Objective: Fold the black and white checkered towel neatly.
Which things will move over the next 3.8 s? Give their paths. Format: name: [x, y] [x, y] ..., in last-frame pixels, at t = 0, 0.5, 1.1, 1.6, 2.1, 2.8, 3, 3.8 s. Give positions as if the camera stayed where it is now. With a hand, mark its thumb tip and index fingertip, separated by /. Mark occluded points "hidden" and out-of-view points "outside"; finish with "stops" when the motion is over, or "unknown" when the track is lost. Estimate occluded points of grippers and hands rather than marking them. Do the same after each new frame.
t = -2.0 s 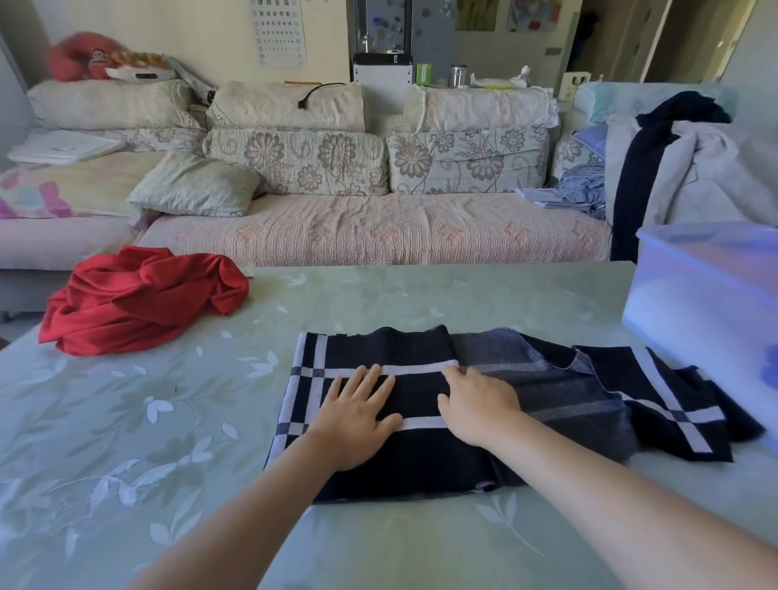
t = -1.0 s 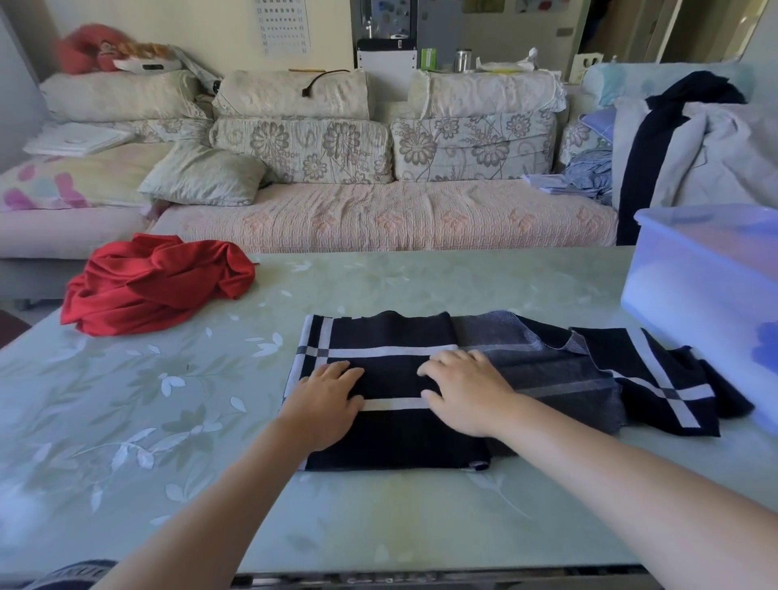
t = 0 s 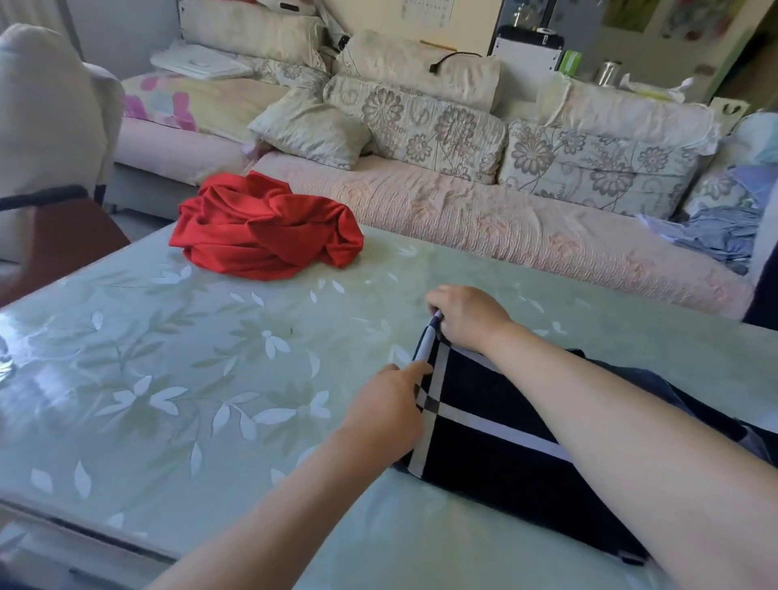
black and white checkered towel: [565, 432] [453, 394] [468, 400] [466, 405] [500, 406] [538, 403] [547, 408] [570, 431]
left hand: [407, 399]/[430, 362] [282, 355]/[290, 339] [427, 395]/[416, 352] [551, 400]/[554, 369] [621, 395]/[644, 353] [677, 383]/[704, 356] [719, 451]/[708, 433] outside
right hand: [449, 317]/[439, 318] [324, 300]/[316, 282] [441, 360]/[446, 335] [630, 458]/[619, 388] [742, 433]/[743, 444] outside/[776, 399] outside/[749, 433] outside

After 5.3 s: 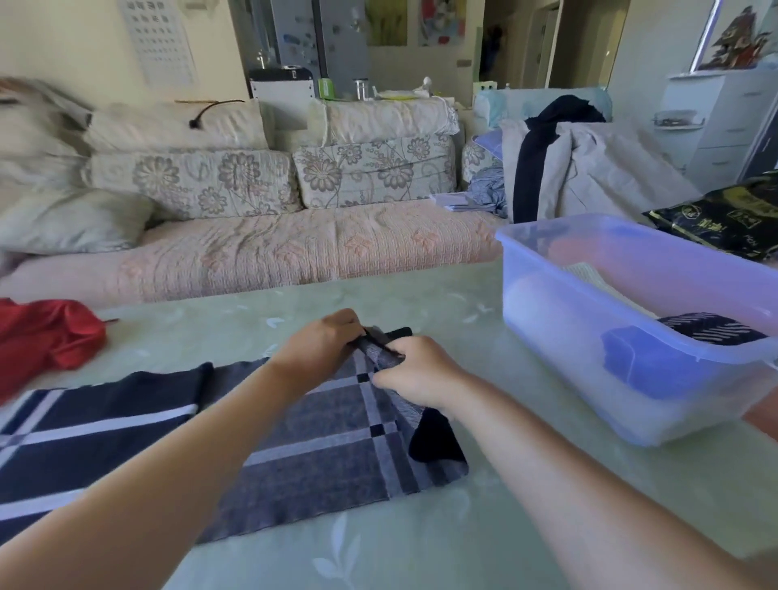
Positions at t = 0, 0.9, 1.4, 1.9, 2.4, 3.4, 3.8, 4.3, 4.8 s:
black and white checkered towel: [243, 444] [171, 466] [171, 468] [168, 464] [152, 468] [166, 463] [165, 463] [177, 461] [140, 465]
left hand: [349, 345]/[357, 342] [234, 400]/[256, 388] [246, 386]/[253, 356] [197, 439]/[189, 413] [151, 514]/[122, 509] [156, 452]/[163, 432] [211, 436]/[224, 400] [370, 451]/[417, 436] [303, 441]/[328, 441]
right hand: [378, 381]/[392, 376] [309, 380]/[299, 365] [300, 382]/[310, 350] [251, 420]/[250, 387] [195, 407]/[202, 403] [179, 399]/[180, 380] [283, 373]/[281, 355] [380, 352]/[366, 345] [346, 344]/[333, 348]

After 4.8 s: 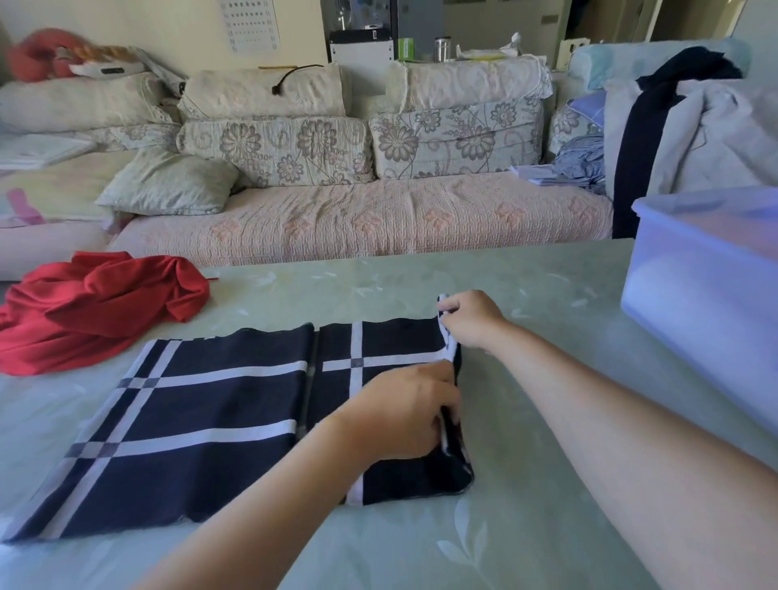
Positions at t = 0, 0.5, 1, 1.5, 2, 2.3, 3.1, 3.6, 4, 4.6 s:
black and white checkered towel: [261, 420] [213, 433] [171, 440] [210, 429] [189, 427] [242, 417] [296, 404] [301, 406] [305, 407] [297, 412]
left hand: [424, 417]/[449, 421] [199, 419]/[238, 419] [24, 464]/[65, 456] [130, 435]/[141, 399] [119, 437]/[144, 404] [192, 469]/[181, 482] [262, 469]/[284, 438] [217, 417]/[217, 430] [207, 322]/[220, 329] [205, 392]/[210, 392]
right hand: [451, 320]/[436, 323] [300, 305]/[302, 312] [132, 348]/[122, 356] [210, 371]/[226, 341] [230, 509]/[180, 444] [362, 370]/[325, 364] [401, 438]/[356, 390] [388, 441]/[378, 416] [395, 312]/[385, 320] [389, 360]/[368, 358]

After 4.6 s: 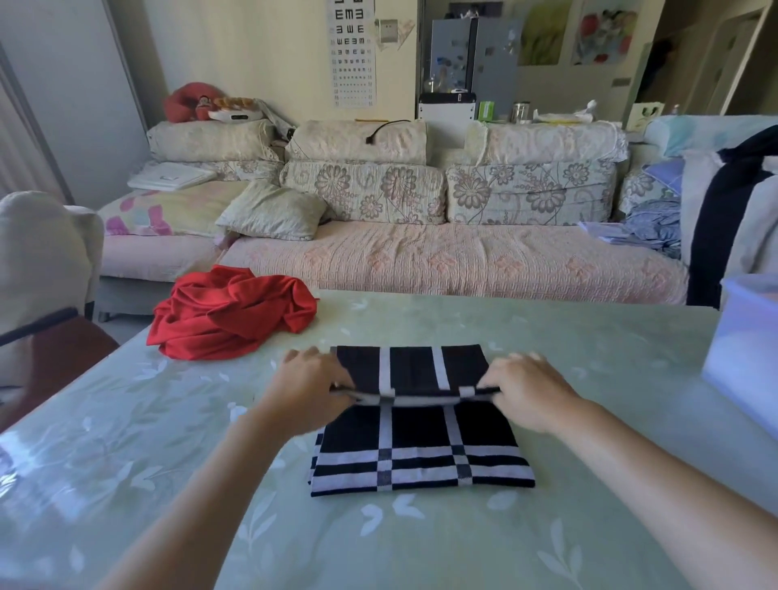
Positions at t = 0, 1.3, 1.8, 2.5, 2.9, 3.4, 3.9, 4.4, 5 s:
black and white checkered towel: [416, 420] [414, 413] [422, 453] [427, 438] [427, 437] [408, 455] [412, 455] [413, 450] [422, 438]
left hand: [352, 391]/[353, 392] [351, 475]/[398, 447] [338, 424]/[361, 429] [442, 427]/[437, 385] [472, 467]/[462, 415] [362, 425]/[399, 406] [410, 475]/[394, 417] [395, 496]/[393, 436] [422, 539]/[431, 465]
right hand: [492, 388]/[470, 384] [508, 456]/[464, 439] [506, 432]/[509, 436] [502, 407]/[506, 420] [497, 427]/[452, 395] [475, 460]/[440, 466] [432, 467]/[425, 417] [434, 556]/[403, 495] [474, 461]/[463, 450]

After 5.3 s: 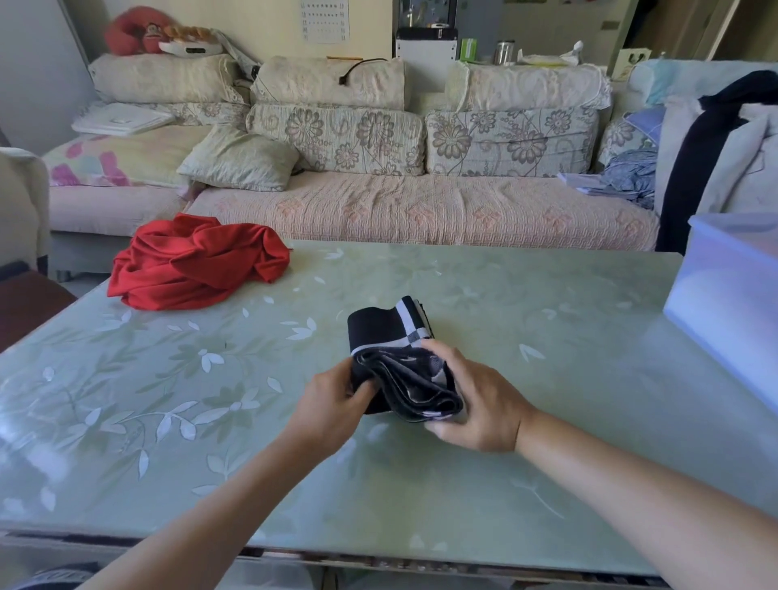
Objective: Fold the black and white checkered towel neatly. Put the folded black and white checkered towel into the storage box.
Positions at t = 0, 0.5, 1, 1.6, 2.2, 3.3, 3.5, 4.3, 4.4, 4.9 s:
black and white checkered towel: [399, 361] [400, 351] [392, 346] [397, 358] [408, 355] [616, 373] [679, 386] [703, 407] [704, 407] [719, 408]
left hand: [373, 378]/[369, 384] [386, 361]/[404, 346] [404, 386]/[388, 330] [368, 341]/[361, 322] [392, 331]/[401, 313] [625, 390]/[597, 324] [690, 402]/[657, 336] [679, 363]/[630, 359] [688, 367]/[638, 377] [711, 401]/[694, 387]
right hand: [428, 415]/[420, 346] [424, 327]/[439, 323] [422, 392]/[409, 337] [420, 329]/[431, 314] [428, 325]/[420, 318] [647, 408]/[619, 337] [698, 420]/[682, 352] [729, 389]/[725, 380] [732, 396]/[730, 383] [735, 410]/[728, 352]

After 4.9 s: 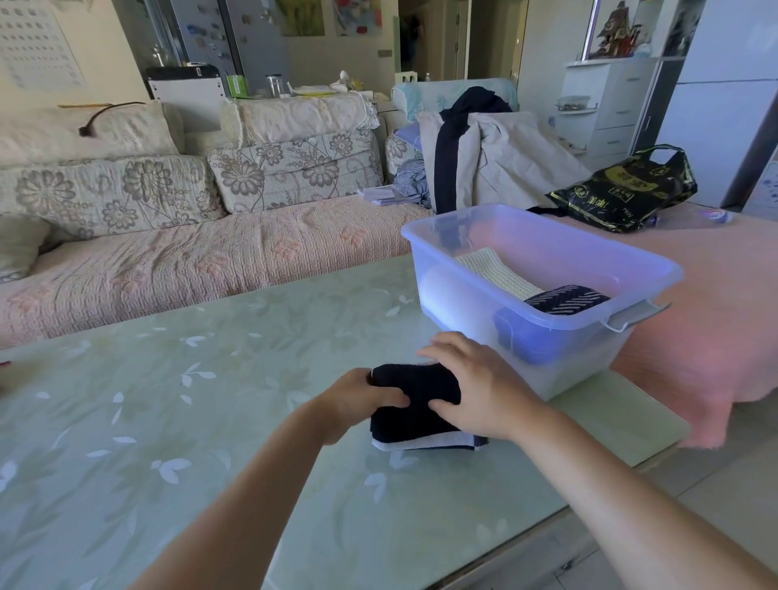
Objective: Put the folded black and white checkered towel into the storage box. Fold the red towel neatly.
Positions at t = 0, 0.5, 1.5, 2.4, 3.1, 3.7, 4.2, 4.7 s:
black and white checkered towel: [422, 406] [402, 413] [413, 427] [516, 212] [515, 276] [516, 283] [511, 272] [501, 265]
left hand: [408, 405]/[408, 390] [391, 453]/[391, 403] [419, 490]/[409, 405] [508, 229]/[496, 194] [496, 259]/[488, 257] [504, 269]/[493, 277] [506, 248]/[500, 241] [305, 263]/[307, 253]
right hand: [432, 403]/[420, 351] [418, 443]/[403, 372] [427, 434]/[421, 399] [523, 229]/[498, 188] [511, 254]/[507, 248] [517, 263]/[520, 276] [510, 248]/[507, 253] [325, 249]/[325, 260]

